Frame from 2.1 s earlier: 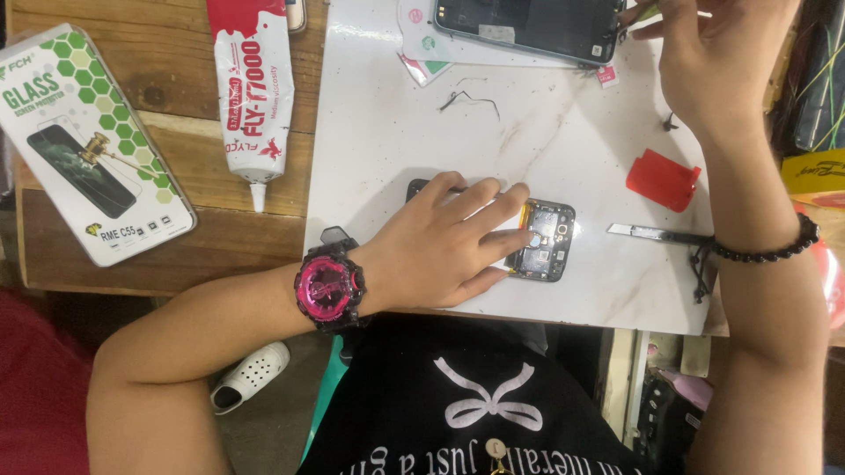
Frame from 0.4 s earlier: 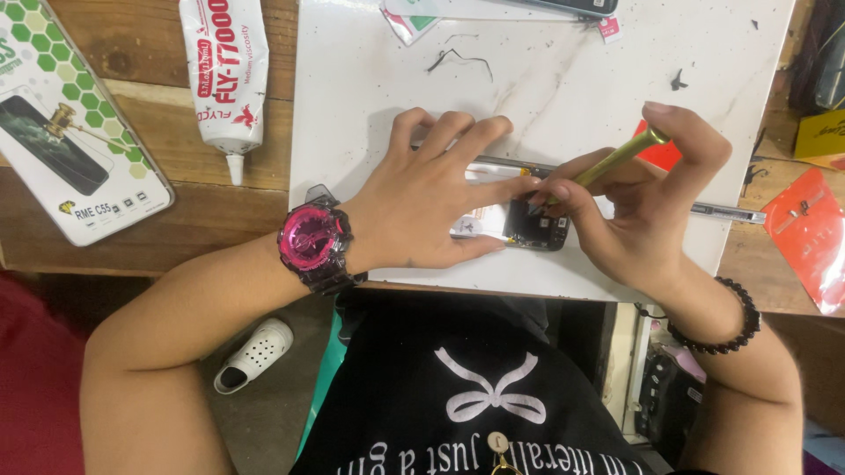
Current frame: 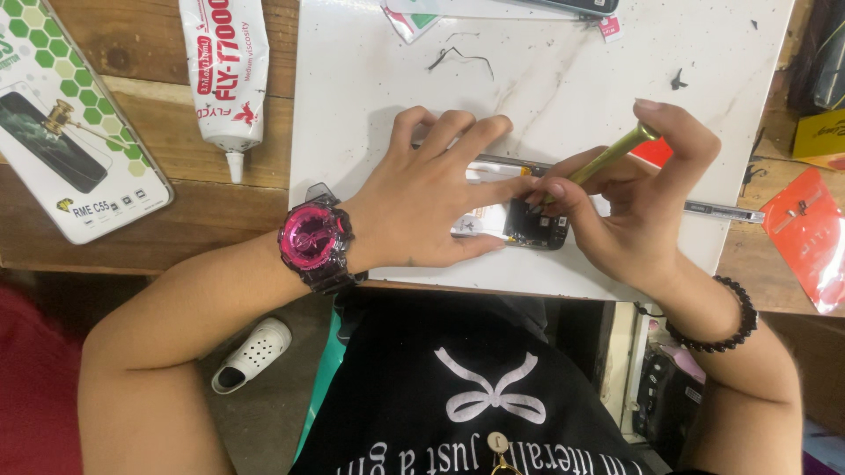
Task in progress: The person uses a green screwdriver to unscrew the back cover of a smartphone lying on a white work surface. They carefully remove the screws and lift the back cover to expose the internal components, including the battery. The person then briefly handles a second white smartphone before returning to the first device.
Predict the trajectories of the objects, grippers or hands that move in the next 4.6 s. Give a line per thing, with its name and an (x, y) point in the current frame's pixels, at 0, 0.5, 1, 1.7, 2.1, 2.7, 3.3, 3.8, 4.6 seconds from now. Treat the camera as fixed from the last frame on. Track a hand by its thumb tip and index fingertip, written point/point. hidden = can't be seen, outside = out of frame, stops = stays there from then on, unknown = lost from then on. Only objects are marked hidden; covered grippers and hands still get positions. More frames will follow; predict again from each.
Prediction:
green screwdriver: (597, 164) (601, 172) (580, 215) (553, 209) (570, 213) (576, 211) (564, 211) (563, 214) (582, 216)
right hand: (565, 180)/(644, 119) (558, 184)/(644, 129) (538, 221)/(609, 185) (538, 213)/(567, 165) (540, 223)/(601, 177) (545, 222)/(620, 170) (543, 222)/(596, 172) (549, 225)/(589, 168) (542, 223)/(631, 171)

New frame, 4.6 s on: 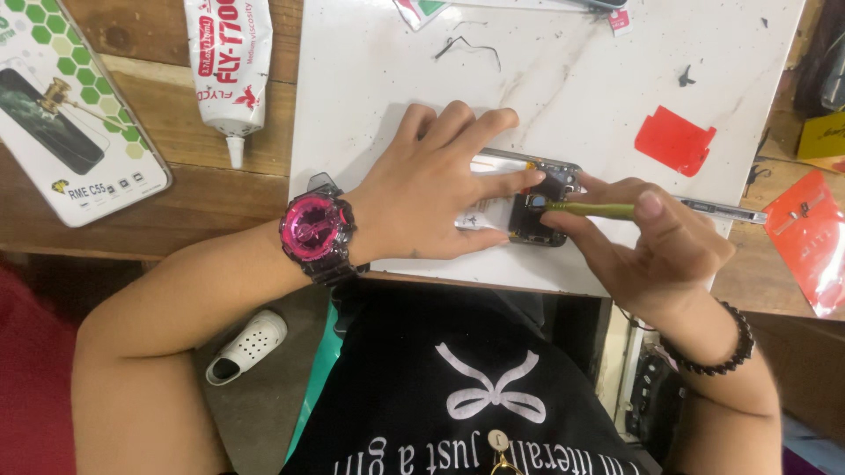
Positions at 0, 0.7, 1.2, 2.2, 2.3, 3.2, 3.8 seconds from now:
green screwdriver: (594, 210) (582, 204) (585, 201) (578, 222) (579, 220) (598, 214) (574, 198)
right hand: (550, 217)/(651, 163) (553, 216)/(617, 162) (547, 213)/(636, 173) (544, 214)/(613, 209) (535, 212)/(617, 204) (598, 214)/(577, 205) (572, 206)/(551, 187)

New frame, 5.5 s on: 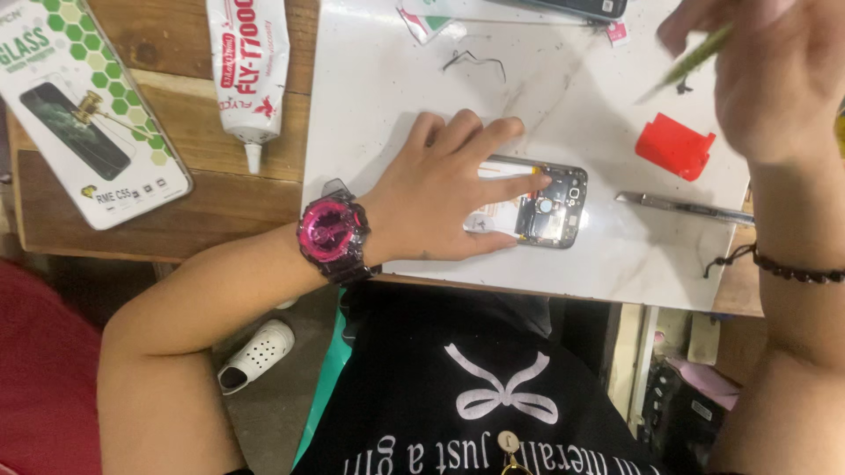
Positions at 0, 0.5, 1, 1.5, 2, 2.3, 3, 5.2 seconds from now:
green screwdriver: (692, 61) (705, 6) outside outside outside (782, 13) (713, 16) hidden
dark phone back cover: (581, 7) (581, 7) outside outside outside outside (584, 9) hidden
left hand: (506, 243)/(539, 183) (504, 252)/(544, 192) (507, 198)/(548, 107) (475, 49)/outside (468, 46)/outside (466, 46)/outside (482, 30)/outside unknown
right hand: (708, 39)/(692, 46) outside (620, 31)/outside (622, 45)/outside (715, 61)/(796, 11) (744, 64)/(800, 33) (679, 27)/(696, 3) unknown

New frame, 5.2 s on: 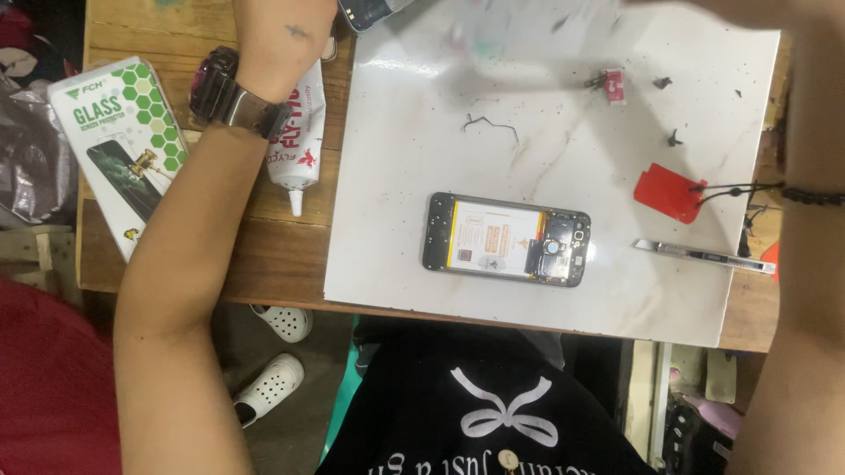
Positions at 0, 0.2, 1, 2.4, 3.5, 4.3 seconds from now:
green screwdriver: hidden hidden outside outside (810, 270) (764, 274)
opened smartphone with exposed battery: (506, 240) (506, 240) (506, 240) (512, 235) (514, 231) (503, 112)
dark phone back cover: hidden hidden (443, 23) (410, 26) stops
white privacy glass sleeve: hidden hidden (752, 61) outside (781, 130) (781, 130)

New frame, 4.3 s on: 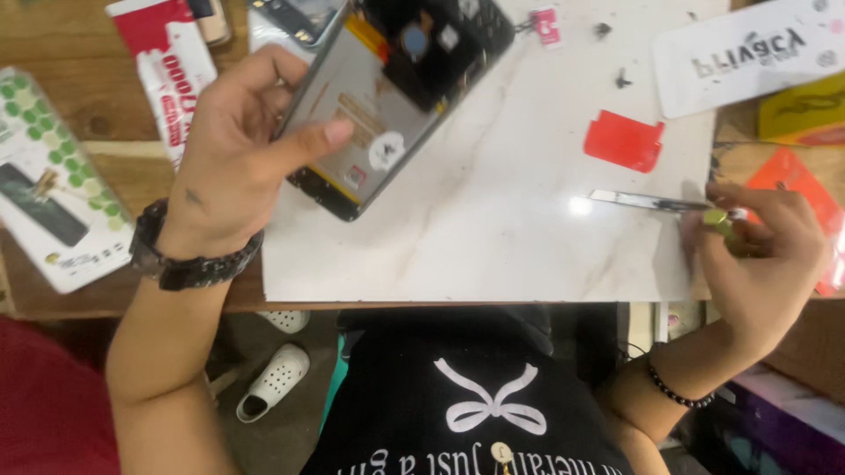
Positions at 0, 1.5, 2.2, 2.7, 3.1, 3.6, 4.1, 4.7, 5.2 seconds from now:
green screwdriver: (721, 224) (689, 250) (687, 239) (685, 237) (685, 257) (529, 156) (529, 154) (509, 173) (504, 185)
opened smartphone with exposed battery: (389, 95) (352, 87) (364, 122) (380, 144) (397, 174) (403, 173) (405, 174) (412, 190) (408, 193)
left hand: (343, 134)/(331, 99) (310, 121)/(307, 115) (335, 147)/(324, 145) (350, 163)/(338, 157) (365, 177)/(353, 173) (372, 174)/(361, 171) (372, 174)/(356, 171) (388, 189)/(368, 181) (415, 248)/(389, 142)
right hand: (703, 220)/(719, 189) (688, 195)/(737, 183) (688, 203)/(714, 189) (687, 213)/(708, 193) (631, 203)/(644, 183) (493, 191)/(484, 172) (487, 190)/(491, 183) (474, 209)/(489, 157) (470, 219)/(517, 184)

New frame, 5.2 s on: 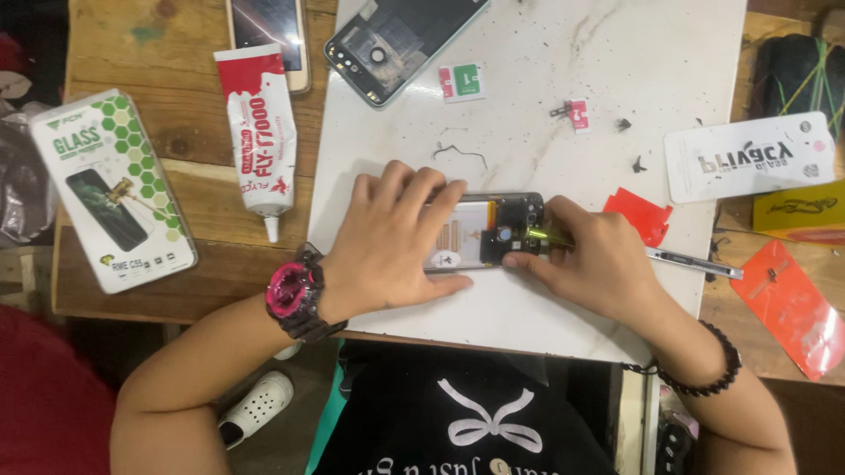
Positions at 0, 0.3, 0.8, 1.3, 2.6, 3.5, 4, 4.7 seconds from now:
green screwdriver: (544, 235) (552, 233) (552, 244) (564, 248) (551, 249) (553, 153) outside outside
opened smartphone with exposed battery: (465, 231) (459, 227) (469, 236) (480, 239) (480, 234) (490, 231) stops
gold smartphone: (269, 29) (269, 29) (269, 29) (269, 29) (299, 7) (298, 9) (308, 16) (305, 18)
left hand: (463, 281)/(455, 186) (463, 282)/(460, 192) (438, 272)/(438, 212) (413, 238)/(401, 181) (329, 0)/outside (310, 26)/outside (324, 40)/outside (314, 45)/outside
right hand: (510, 261)/(555, 236) (515, 257)/(568, 246) (532, 263)/(552, 230) (542, 267)/(540, 229) (539, 271)/(537, 227) (531, 164)/(529, 122) outside outside

